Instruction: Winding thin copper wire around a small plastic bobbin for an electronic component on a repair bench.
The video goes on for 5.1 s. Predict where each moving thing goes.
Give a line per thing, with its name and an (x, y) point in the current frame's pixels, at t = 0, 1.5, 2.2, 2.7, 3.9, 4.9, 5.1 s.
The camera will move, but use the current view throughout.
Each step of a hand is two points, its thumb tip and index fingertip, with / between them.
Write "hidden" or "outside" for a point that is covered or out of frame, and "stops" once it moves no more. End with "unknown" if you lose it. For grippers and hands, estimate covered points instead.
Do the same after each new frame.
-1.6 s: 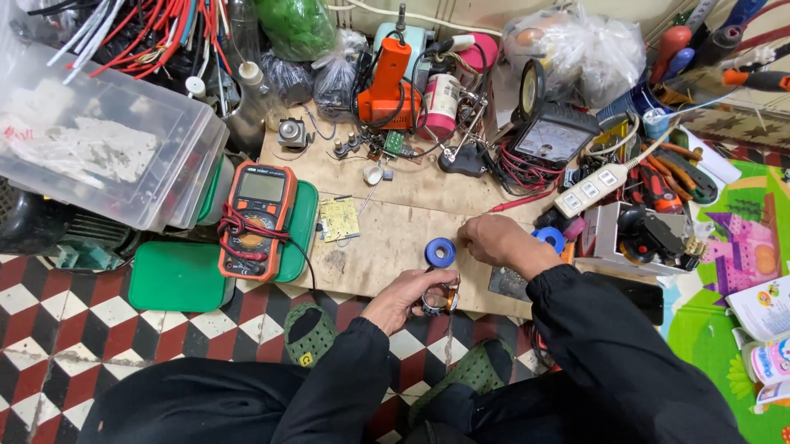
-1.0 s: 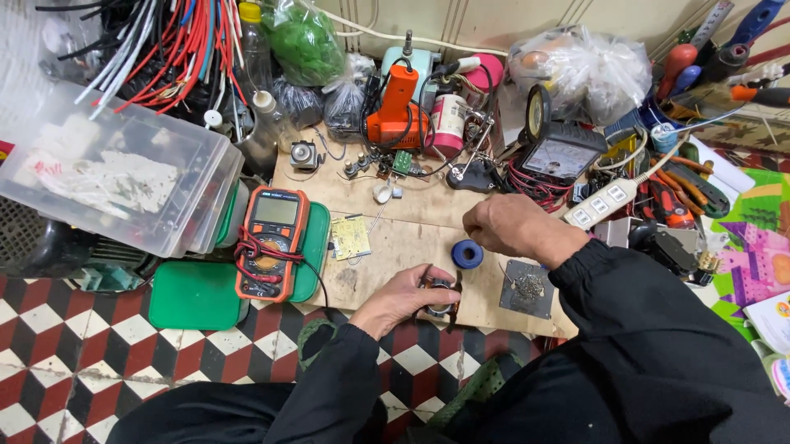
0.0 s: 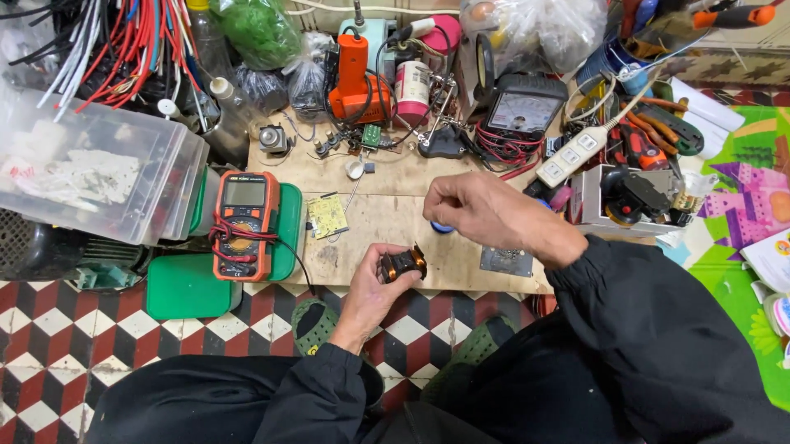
black bobbin with copper windings: (402, 264) (377, 239) (378, 242) (409, 265) (397, 258) (405, 266) (424, 284)
left hand: (422, 277)/(405, 252) (372, 234)/(365, 231) (362, 226)/(366, 235) (404, 251)/(404, 248) (398, 251)/(390, 248) (395, 249)/(396, 251) (423, 269)/(423, 265)
right hand: (433, 216)/(434, 223) (426, 265)/(435, 273) (428, 266)/(437, 274) (431, 231)/(424, 234) (428, 257)/(435, 266) (440, 262)/(430, 266) (437, 249)/(428, 251)

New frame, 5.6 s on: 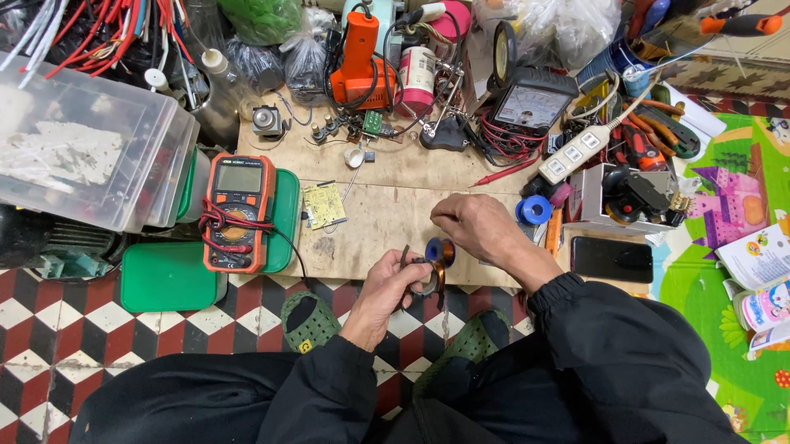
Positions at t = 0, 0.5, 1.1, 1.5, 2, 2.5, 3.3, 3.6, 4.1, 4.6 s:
black bobbin with copper windings: (425, 276) (420, 289) (412, 285) (388, 279) (382, 256) (332, 184) (372, 205) (383, 199) (385, 196) (375, 183)
small blue wire spool: (439, 252) (448, 330) (430, 334) (434, 295) (439, 242) (444, 185) (451, 196) (451, 196) hidden hidden
left hand: (429, 266)/(422, 263) (426, 278)/(421, 272) (414, 271)/(414, 266) (393, 264)/(392, 257) (383, 235)/(388, 216) (336, 152)/(349, 138) (385, 199)/(380, 181) (386, 221)/(384, 186) (371, 227)/(384, 189) (384, 207)/(372, 175)
right hand: (441, 221)/(432, 219) (432, 258)/(426, 257) (476, 297)/(471, 297) (416, 340)/(433, 311) (419, 306)/(422, 285) (457, 170)/(435, 157) (413, 172)/(408, 192) (412, 189)/(419, 192) (418, 190)/(422, 198) (424, 198)/(428, 208)

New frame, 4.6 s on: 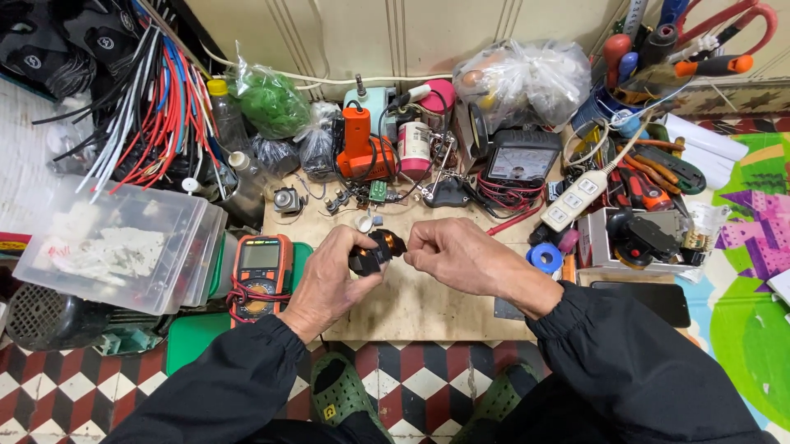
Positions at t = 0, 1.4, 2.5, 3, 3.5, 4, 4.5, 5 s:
black bobbin with copper windings: (375, 252) (359, 231) (392, 268) (385, 250) (386, 241) (383, 241) (379, 241) (381, 253)
left hand: (386, 271)/(371, 245) (350, 209)/(348, 216) (399, 268)/(394, 251) (391, 258)/(381, 237) (390, 277)/(390, 245) (400, 266)/(381, 235) (377, 235)/(374, 221) (364, 242)/(370, 237)
right hand: (415, 260)/(421, 268) (410, 264)/(416, 273) (416, 239)/(420, 245) (416, 248)/(422, 253) (413, 251)/(426, 257) (413, 252)/(420, 258) (414, 254)/(416, 259) (420, 265)/(422, 272)

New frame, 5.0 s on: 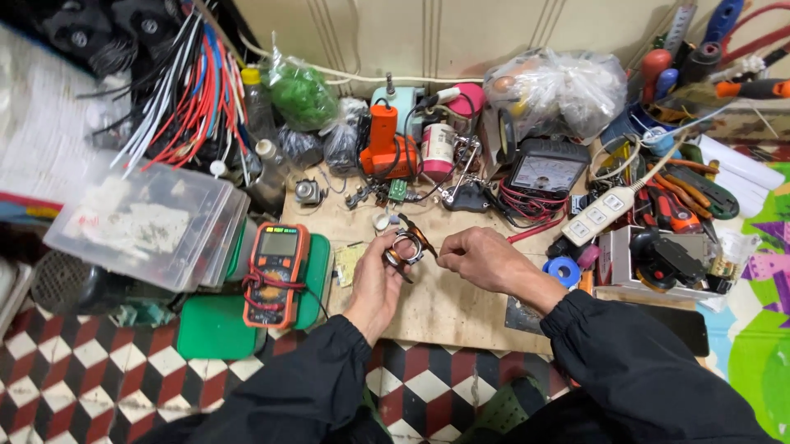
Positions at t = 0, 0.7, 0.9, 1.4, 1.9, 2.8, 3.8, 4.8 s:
black bobbin with copper windings: (406, 247) (397, 273) (396, 271) (416, 292) (428, 319) (425, 323) (422, 325) (416, 304)
small blue wire spool: hidden (448, 259) (448, 259) (448, 259) (441, 272) (430, 293) (433, 266) (433, 266)
left hand: (392, 233)/(397, 230) (392, 260)/(391, 265) (397, 260)/(390, 264) (415, 278)/(415, 285) (435, 308)/(432, 307) (430, 316)/(426, 310) (429, 314)/(426, 307) (426, 311)/(411, 300)
right hand: (445, 263)/(446, 271) (439, 283)/(441, 290) (436, 289)/(437, 296) (449, 286)/(442, 290) (453, 280)/(444, 280) (434, 267)/(430, 270) (447, 264)/(441, 271) (453, 266)/(453, 275)

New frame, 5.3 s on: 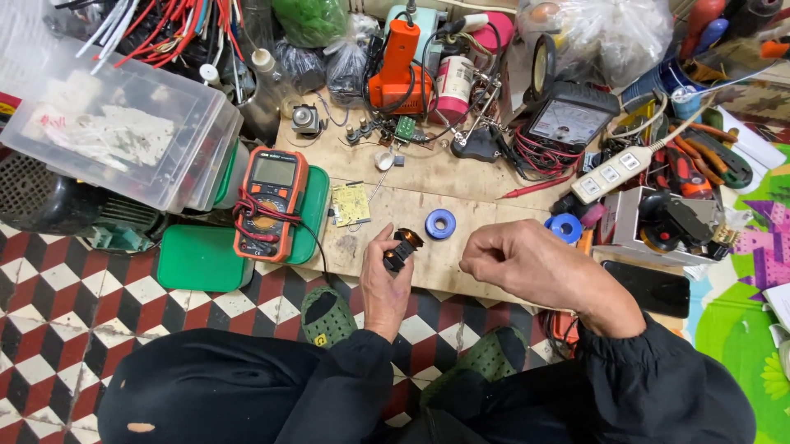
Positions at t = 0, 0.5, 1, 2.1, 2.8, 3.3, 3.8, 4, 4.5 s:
black bobbin with copper windings: (402, 249) (394, 243) (396, 245) (397, 242) (377, 236) (371, 227) (375, 228) (379, 235) (396, 239)
left hand: (410, 257)/(397, 247) (403, 240)/(388, 239) (392, 236)/(385, 240) (400, 244)/(389, 234) (395, 237)/(376, 236) (389, 232)/(377, 235) (394, 231)/(375, 228) (396, 235)/(375, 231) (401, 231)/(383, 230)
right hand: (472, 268)/(488, 286) (473, 276)/(500, 286) (476, 280)/(504, 288) (484, 276)/(511, 290) (487, 281)/(512, 294) (489, 281)/(516, 289) (489, 275)/(513, 286) stops

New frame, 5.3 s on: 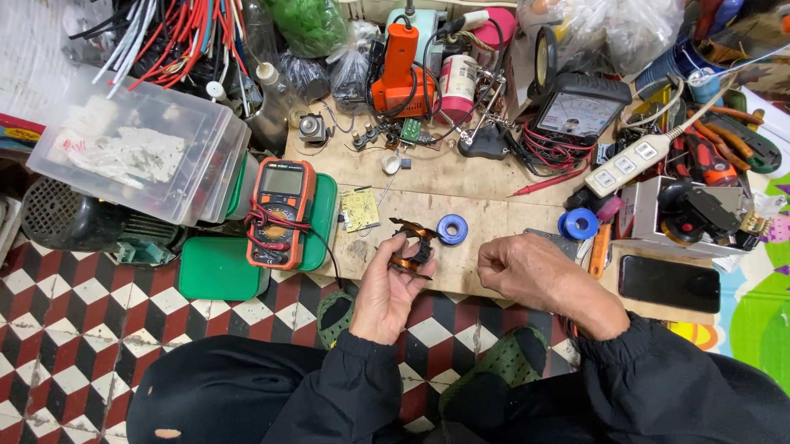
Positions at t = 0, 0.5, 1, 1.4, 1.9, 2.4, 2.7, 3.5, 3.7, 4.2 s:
black bobbin with copper windings: (412, 248) (429, 254) (457, 286) (459, 283) (449, 271) (439, 262) (435, 261) (428, 259) stops
left hand: (400, 236)/(405, 244) (418, 239)/(432, 246) (462, 278)/(459, 272) (471, 289)/(462, 271) (464, 282)/(446, 264) (446, 272)/(441, 267) (444, 269)/(439, 266) (445, 263)/(423, 266) stops
right hand: (482, 273)/(507, 285) (480, 265)/(500, 282) (484, 244)/(491, 256) (481, 239)/(491, 251) (477, 244)/(488, 256) (481, 266)/(501, 283) (478, 269)/(500, 285) (471, 274)/(495, 289) (469, 271)/(488, 287) (468, 272)/(485, 289)

